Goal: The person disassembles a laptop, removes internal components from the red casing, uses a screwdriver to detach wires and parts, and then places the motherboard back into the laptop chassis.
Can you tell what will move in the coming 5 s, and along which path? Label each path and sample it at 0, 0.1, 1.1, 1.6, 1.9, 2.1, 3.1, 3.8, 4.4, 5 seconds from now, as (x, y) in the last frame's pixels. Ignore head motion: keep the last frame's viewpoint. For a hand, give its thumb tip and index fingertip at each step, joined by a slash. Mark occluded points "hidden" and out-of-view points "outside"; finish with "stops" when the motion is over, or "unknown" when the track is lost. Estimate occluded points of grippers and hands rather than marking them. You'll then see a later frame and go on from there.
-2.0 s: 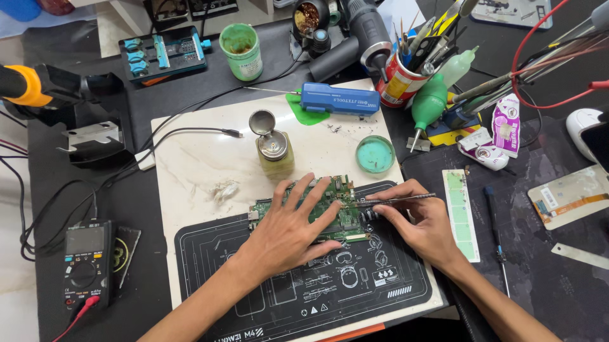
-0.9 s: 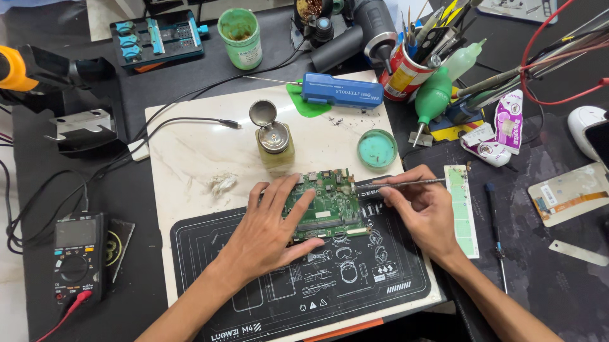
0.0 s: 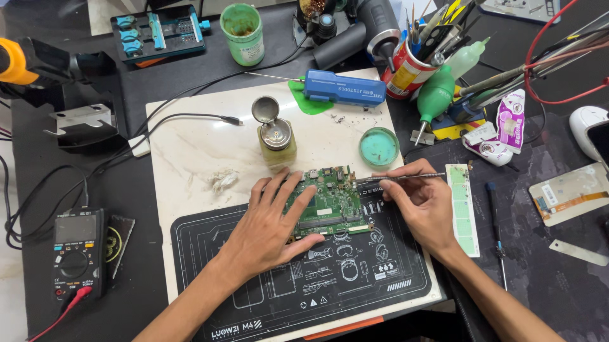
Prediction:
thin metal precision tool: (402, 177) (402, 178) (402, 176) (401, 176) (403, 177) (422, 171) (396, 206) (411, 200) stops
white cotton wad: (225, 180) (225, 180) (225, 180) (225, 180) (225, 180) (225, 180) (224, 185) (355, 200) (345, 180) (346, 185)
left hand: (323, 242)/(311, 188) (323, 241)/(310, 187) (323, 240)/(309, 188) (322, 240)/(308, 188) (322, 240)/(309, 188) (323, 240)/(309, 188) (216, 197)/(217, 178) (348, 238)/(350, 212) (336, 233)/(311, 174) (336, 234)/(311, 176)
right hand: (385, 186)/(390, 178) (386, 186)/(390, 178) (385, 184)/(390, 175) (384, 185)/(388, 176) (388, 183)/(392, 175) (404, 179)/(408, 170) (408, 218)/(410, 192) (366, 216)/(359, 201) (352, 187)/(349, 178) (353, 195)/(351, 189)

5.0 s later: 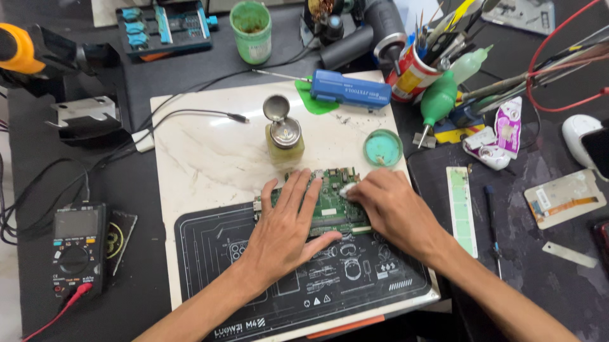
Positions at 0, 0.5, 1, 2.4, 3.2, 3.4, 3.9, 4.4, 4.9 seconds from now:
green laptop motherboard: (319, 204) (319, 204) (319, 204) (319, 204) (319, 204) (319, 204) (325, 213) (322, 209) (341, 197)
thin metal precision tool: (433, 206) (433, 206) (428, 191) (490, 50) hidden hidden hidden hidden hidden
white cotton wad: (348, 190) (392, 139) (391, 150) stops
left hand: (339, 239)/(316, 180) (338, 237)/(314, 182) (338, 238)/(317, 179) (335, 236)/(318, 180) (336, 240)/(318, 183) (336, 237)/(318, 180) (337, 242)/(322, 182) (333, 241)/(319, 180) (336, 224)/(325, 168)
right hand: (357, 200)/(355, 194) (395, 149)/(401, 142) (416, 217)/(419, 204) (455, 63)/(474, 34) (450, 65)/(483, 27) (390, 259)/(401, 207) (369, 334)/(372, 280) (368, 329)/(372, 278) (381, 307)/(392, 265)

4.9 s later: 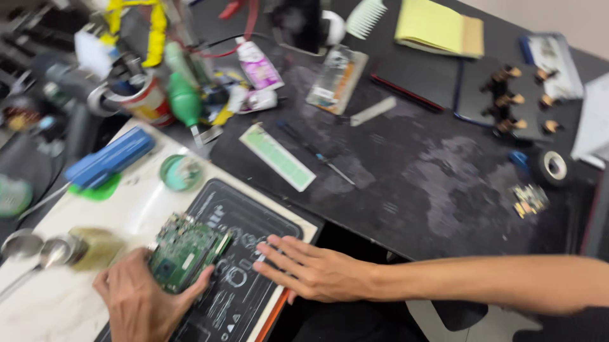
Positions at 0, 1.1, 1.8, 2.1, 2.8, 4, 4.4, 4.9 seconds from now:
green laptop motherboard: (183, 256) (457, 191) (428, 191) stops
black Acer laptop screen: hidden outside outside outside outside (437, 79) (411, 83) (419, 75)
left hand: (207, 274)/(147, 252) (456, 222)/(470, 158) outside outside outside (339, 70)/(343, 58) (331, 73)/(333, 62) (344, 62)/(351, 51)
right hand: (286, 294)/(259, 261) outside outside outside outside outside outside (608, 259)/outside

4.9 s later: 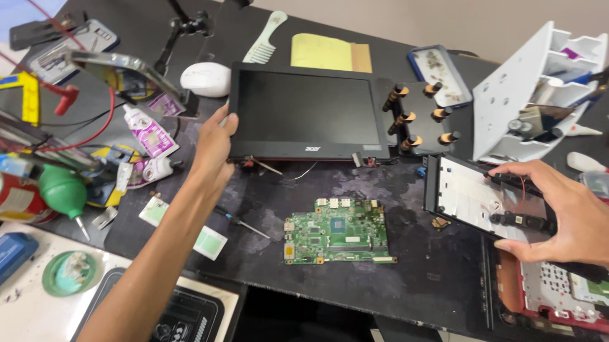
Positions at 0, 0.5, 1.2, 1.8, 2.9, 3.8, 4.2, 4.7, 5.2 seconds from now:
black Acer laptop screen: (307, 112) (313, 112) (300, 100) stops
black foil-lined panel with speakers: (500, 201) (398, 189) (328, 152) (321, 144) stops
red laptop keyboard casing: (557, 285) (557, 285) (557, 285) (557, 285) (557, 285) outside outside outside (439, 174)
silver touchpad with green circuit: (592, 290) (592, 290) (592, 290) (592, 290) (592, 290) (584, 271) outside outside (519, 188)
left hand: (235, 113)/(241, 99) (249, 111)/(252, 101) (261, 129)/(244, 103) (284, 136)/(277, 102) (553, 190)/(559, 151) (608, 163)/(589, 158) outside/(599, 142) (510, 120)/(510, 126) (316, 152)/(331, 147)
right hand: (500, 244)/(498, 171) (400, 231)/(395, 160) (328, 184)/(318, 129) (374, 168)/(358, 127) outside (598, 278)/outside outside outside (551, 174)/(527, 157)

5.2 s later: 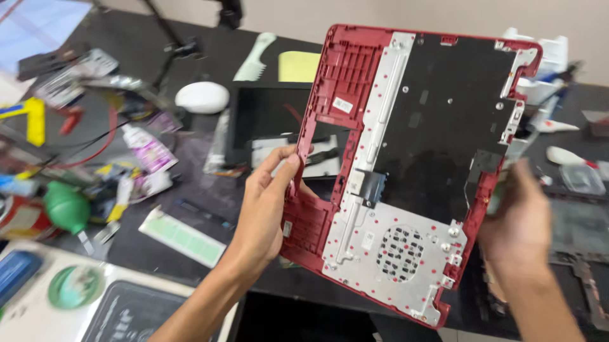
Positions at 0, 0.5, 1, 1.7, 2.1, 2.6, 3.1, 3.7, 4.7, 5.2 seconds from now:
red laptop keyboard casing: (404, 171) (325, 199) (312, 205) (308, 208) (297, 214) (288, 227) (265, 254) (250, 306) outside outside
silver touchpad with green circuit: (504, 181) (273, 213) (258, 233) (254, 235) (235, 251) (233, 253) (203, 301) outside outside outside
black and blue screwdriver: (209, 214) (209, 214) (209, 214) (209, 214) (209, 214) (209, 214) hidden hidden (221, 220) (259, 194)
left hand: (294, 159)/(309, 153) (225, 229)/(237, 215) (204, 257)/(215, 239) (204, 260)/(216, 242) (204, 263)/(224, 247) (212, 261)/(223, 237) (226, 279)/(235, 263) (211, 331)/(223, 314) outside outside/(178, 339)
right hand: (527, 164)/(504, 149) (366, 188)/(348, 185) (336, 189)/(319, 191) (327, 189)/(311, 194) (326, 185)/(310, 193) (324, 180)/(309, 189) (325, 202)/(298, 208) (299, 248)/(289, 236) (224, 231)/(217, 212) (252, 198)/(246, 185)

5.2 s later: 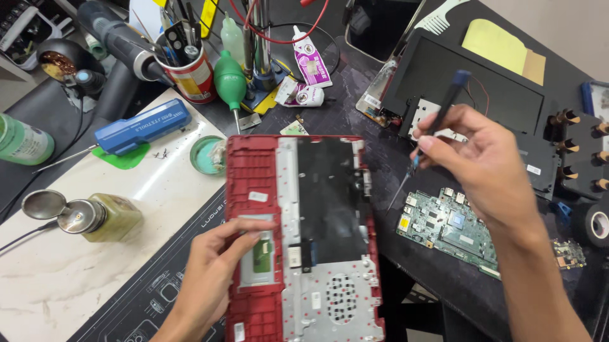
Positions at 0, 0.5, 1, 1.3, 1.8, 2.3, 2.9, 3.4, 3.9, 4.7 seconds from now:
red laptop keyboard casing: (303, 242) (357, 227) (357, 227) (357, 227) (357, 227) (357, 227) (357, 227) (357, 227) (357, 227) (352, 226)
silver touchpad with green circuit: (258, 251) (317, 244) (317, 244) (317, 244) (317, 244) (317, 244) (317, 244) (317, 244) (317, 244) (317, 230)
black and blue screwdriver: (426, 141) (380, 199) (364, 204) (363, 206) (365, 207) (364, 206) (418, 198) (453, 225) (457, 219) (439, 205)
left hand: (256, 237)/(272, 227) (320, 222)/(338, 220) (335, 229)/(347, 232) (343, 236)/(351, 235) (345, 239)/(354, 238) (349, 241)/(356, 236) (338, 224)/(345, 229) (323, 209)/(331, 215) (327, 207)/(333, 216) (318, 212)/(329, 176)
right hand: (424, 141)/(422, 125) (395, 184)/(391, 161) (388, 185)/(377, 164) (388, 186)/(372, 158) (387, 193)/(365, 152) (378, 198)/(363, 161) (437, 189)/(440, 150) (472, 233)/(504, 201) (490, 220)/(520, 199) (439, 204)/(435, 193)

